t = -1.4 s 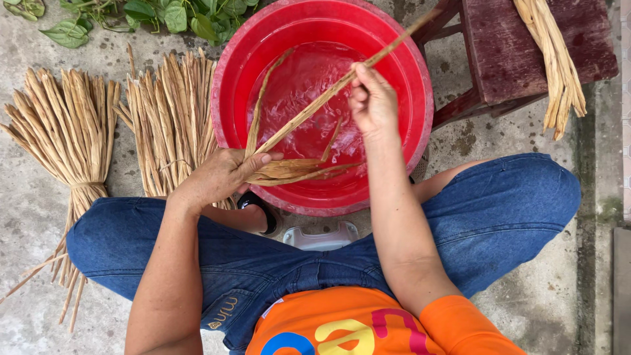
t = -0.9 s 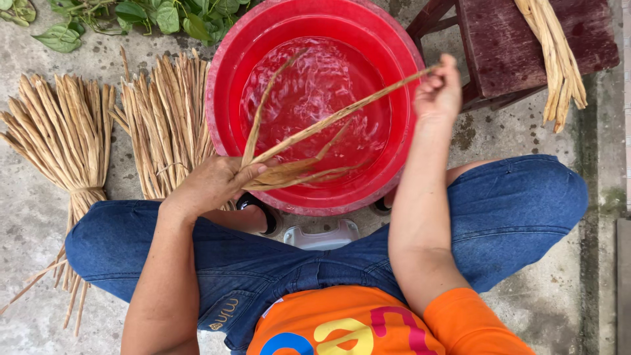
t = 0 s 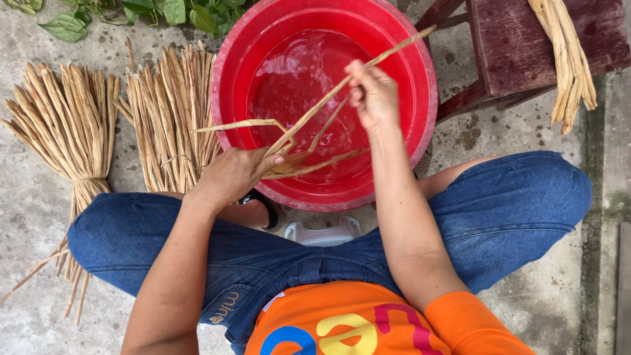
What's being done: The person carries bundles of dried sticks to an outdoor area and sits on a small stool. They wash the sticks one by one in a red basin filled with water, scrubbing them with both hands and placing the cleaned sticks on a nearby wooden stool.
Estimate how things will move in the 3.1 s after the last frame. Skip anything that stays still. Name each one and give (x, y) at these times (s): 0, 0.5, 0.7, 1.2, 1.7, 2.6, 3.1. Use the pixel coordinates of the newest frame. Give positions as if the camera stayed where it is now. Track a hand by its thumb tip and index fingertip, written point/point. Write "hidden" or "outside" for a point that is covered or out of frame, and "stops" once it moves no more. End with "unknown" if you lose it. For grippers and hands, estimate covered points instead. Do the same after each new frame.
small bunch of tan dried stalks: (281, 150) (277, 151) (282, 146) (266, 103) (294, 113) (290, 115) (317, 82)
left hand: (280, 158)/(277, 153) (275, 159)/(281, 151) (285, 156)/(281, 153) (258, 119)/(267, 118) (290, 133)/(282, 124) (326, 148)/(324, 159) (337, 65)/(358, 73)
right hand: (352, 63)/(348, 68) (398, 53)/(372, 56) (295, 99)/(288, 108) (399, 73)/(392, 70) (365, 121)/(368, 120) (339, 109)/(355, 88) (327, 103)/(337, 74)

